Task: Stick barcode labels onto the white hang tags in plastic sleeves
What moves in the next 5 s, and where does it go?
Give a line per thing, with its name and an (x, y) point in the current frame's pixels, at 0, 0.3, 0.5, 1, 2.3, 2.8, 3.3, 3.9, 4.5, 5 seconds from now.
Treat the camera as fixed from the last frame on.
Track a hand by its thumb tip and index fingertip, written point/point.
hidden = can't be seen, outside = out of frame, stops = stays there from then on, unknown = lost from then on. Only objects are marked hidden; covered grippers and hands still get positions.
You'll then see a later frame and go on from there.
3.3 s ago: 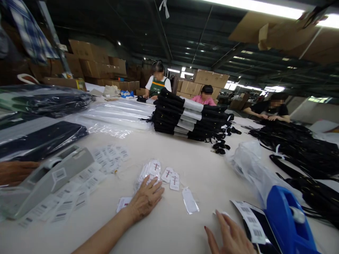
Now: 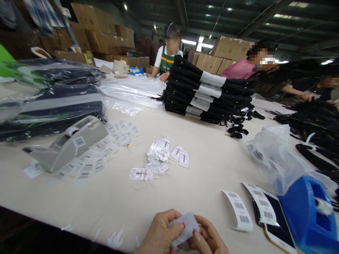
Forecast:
white hang tag in plastic sleeve: (183, 229) (185, 231) (187, 223) (185, 217) stops
short barcode label backing strip: (238, 210) (238, 210) (238, 210) (238, 210) (222, 244) (217, 249) (229, 229) (226, 198) stops
barcode sticker: hidden hidden hidden hidden hidden hidden hidden outside outside (208, 239)
left hand: (189, 223)/(185, 229) (182, 229)/(177, 231) (171, 221)/(168, 224) (166, 207)/(171, 203) outside outside (223, 246)/outside (236, 236)/(233, 242) (208, 241)/(206, 245) (200, 244)/(195, 241)

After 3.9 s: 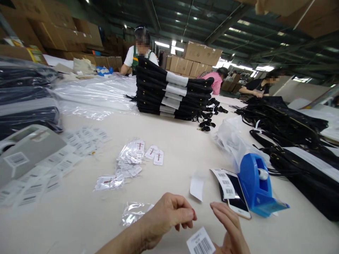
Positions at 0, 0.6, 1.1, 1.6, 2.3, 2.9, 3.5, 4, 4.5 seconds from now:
white hang tag in plastic sleeve: (139, 212) (139, 212) (139, 212) (157, 213) (157, 213) (161, 213) (159, 213) (150, 214) (145, 215)
barcode sticker: (201, 243) (187, 242) (176, 227) (173, 218) (161, 214) (162, 215) (157, 215) (153, 216) (148, 216)
left hand: (195, 216)/(195, 222) (172, 229)/(173, 233) (167, 234)/(164, 233) (154, 222)/(156, 222) (146, 225)/(149, 230) (146, 230)/(157, 219) (137, 220)/(147, 210) (136, 222)/(137, 209) (103, 231)/(105, 220)
right hand: (209, 240)/(216, 211) (192, 242)/(196, 209) (187, 226)/(189, 211) (178, 213)/(179, 218) (165, 209)/(167, 217) (167, 210)/(172, 205) (156, 234)/(154, 216) (157, 221)/(163, 208) (145, 220)/(146, 206)

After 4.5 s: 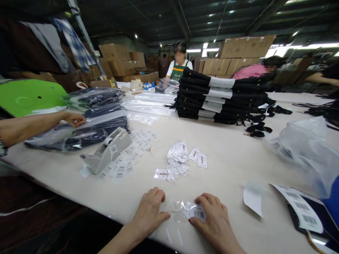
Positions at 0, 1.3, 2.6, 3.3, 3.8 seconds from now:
white hang tag in plastic sleeve: (195, 212) (210, 213) (243, 160) stops
white hang tag in plastic sleeve: (202, 160) (202, 160) (202, 166) (209, 186) (214, 197)
barcode sticker: (198, 214) (217, 216) hidden hidden hidden
left hand: (163, 212)/(164, 205) (186, 181)/(181, 184) (204, 153)/(200, 150) (183, 171)/(178, 174) (208, 203)/(207, 204)
right hand: (195, 216)/(195, 204) (220, 229)/(219, 217) (212, 197)/(207, 193) (219, 188)/(216, 189) (225, 195)/(222, 197)

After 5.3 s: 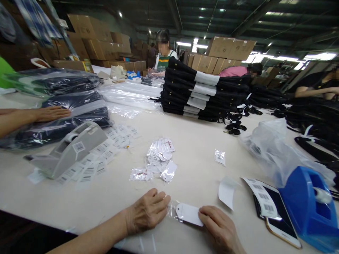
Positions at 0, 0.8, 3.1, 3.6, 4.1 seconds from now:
white hang tag in plastic sleeve: (189, 214) (190, 214) (182, 212) stops
short barcode label backing strip: (227, 192) (227, 192) (211, 229) (220, 222) (228, 213)
barcode sticker: hidden hidden hidden (240, 222) (243, 245)
left hand: (165, 209)/(166, 211) (171, 245)/(173, 225) (221, 237)/(219, 243) (221, 230)/(212, 241) (222, 211)/(219, 205)
right hand: (205, 218)/(197, 217) (231, 184)/(236, 181) unknown

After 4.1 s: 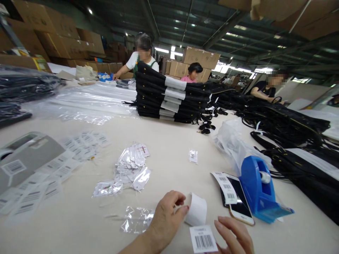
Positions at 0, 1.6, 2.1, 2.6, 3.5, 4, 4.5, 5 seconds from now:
white hang tag in plastic sleeve: (144, 220) (144, 220) (144, 220) (144, 220) (144, 220) (144, 220) (152, 220) (157, 219)
barcode sticker: (203, 238) hidden hidden outside outside outside (166, 227) (161, 221)
left hand: (189, 209)/(188, 204) outside outside outside outside outside (140, 235)/(146, 237) (150, 235)/(150, 241)

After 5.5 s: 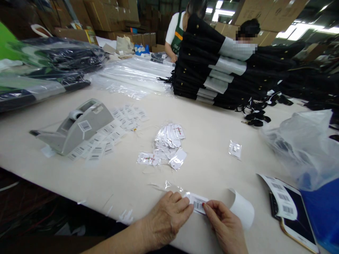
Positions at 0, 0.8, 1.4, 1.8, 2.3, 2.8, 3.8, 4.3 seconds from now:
white hang tag in plastic sleeve: (198, 203) (190, 196) (197, 204) (184, 201) (177, 207) (179, 208) (197, 209) (225, 196)
barcode sticker: (199, 205) (199, 206) (199, 207) (189, 208) (177, 209) (181, 210) (199, 210) (229, 199)
left hand: (187, 217)/(193, 207) (183, 211)/(190, 209) (173, 193)/(179, 185) (170, 194)/(174, 190) (161, 205)/(169, 192) (166, 202)/(173, 197) (187, 214)/(181, 199) (196, 191)/(190, 196)
right hand: (205, 203)/(205, 209) (191, 219)/(192, 201) (198, 220)/(206, 204) (184, 216)/(194, 202) (182, 213)/(190, 195) (191, 210)/(183, 199) (195, 209)/(196, 195) (242, 199)/(240, 187)

